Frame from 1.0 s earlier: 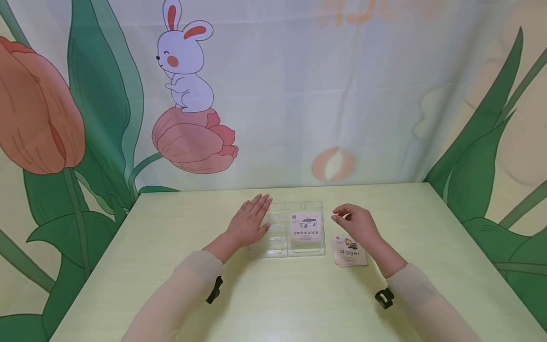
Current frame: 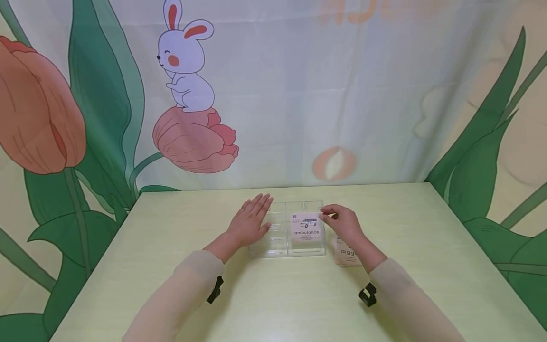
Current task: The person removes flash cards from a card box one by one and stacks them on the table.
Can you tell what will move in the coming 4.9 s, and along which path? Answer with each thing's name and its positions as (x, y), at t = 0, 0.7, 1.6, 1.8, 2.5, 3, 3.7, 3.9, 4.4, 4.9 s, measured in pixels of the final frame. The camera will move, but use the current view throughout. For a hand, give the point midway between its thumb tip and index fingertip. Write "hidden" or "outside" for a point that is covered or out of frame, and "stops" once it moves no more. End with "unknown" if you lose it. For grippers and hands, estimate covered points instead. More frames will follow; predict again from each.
ambulance flash card: (306, 227) (306, 227) (306, 225) (307, 225) (308, 220) (311, 215) (312, 211) (313, 209) (317, 204) (323, 204)
right hand: (310, 208) (308, 209) (309, 208) (309, 207) (310, 202) (312, 198) (313, 194) (314, 192) (319, 188) (325, 186)

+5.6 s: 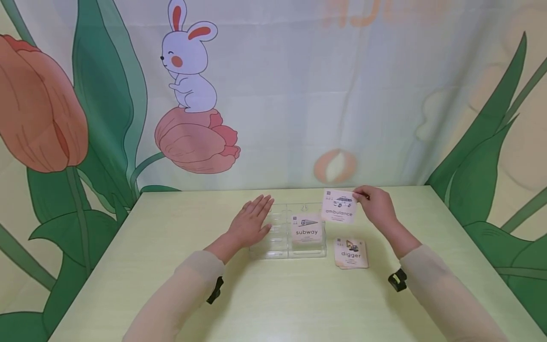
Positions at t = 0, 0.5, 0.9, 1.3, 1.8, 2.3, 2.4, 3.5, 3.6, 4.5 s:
ambulance flash card: (338, 207) (347, 214) (351, 225) (353, 235) (352, 244) (351, 247) (351, 248) (350, 251) stops
right hand: (339, 191) (347, 197) (348, 206) (349, 215) (348, 223) (346, 227) (346, 228) (344, 232) stops

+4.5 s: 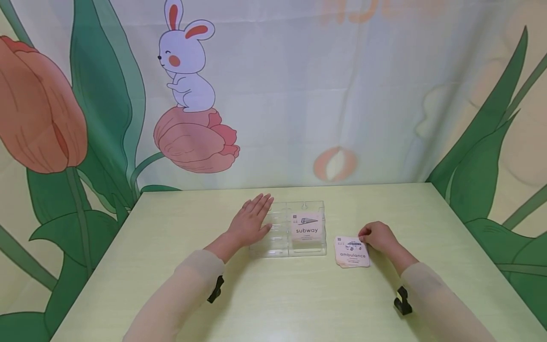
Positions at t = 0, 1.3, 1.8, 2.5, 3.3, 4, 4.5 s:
right hand: (345, 231) (340, 207) (326, 202) (309, 205) stops

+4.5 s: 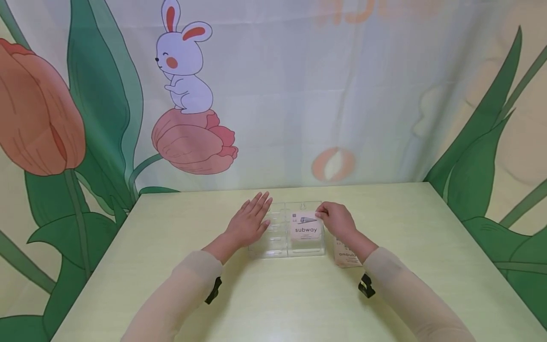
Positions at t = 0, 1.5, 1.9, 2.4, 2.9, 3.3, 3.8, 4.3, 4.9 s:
subway flash card: (306, 226) (308, 222) (310, 218) (317, 211) (324, 211) (333, 214) (344, 219) (350, 226) (352, 236)
right hand: (306, 209) (309, 204) (310, 201) (317, 195) (325, 194) (334, 197) (342, 201) (348, 207) (348, 216)

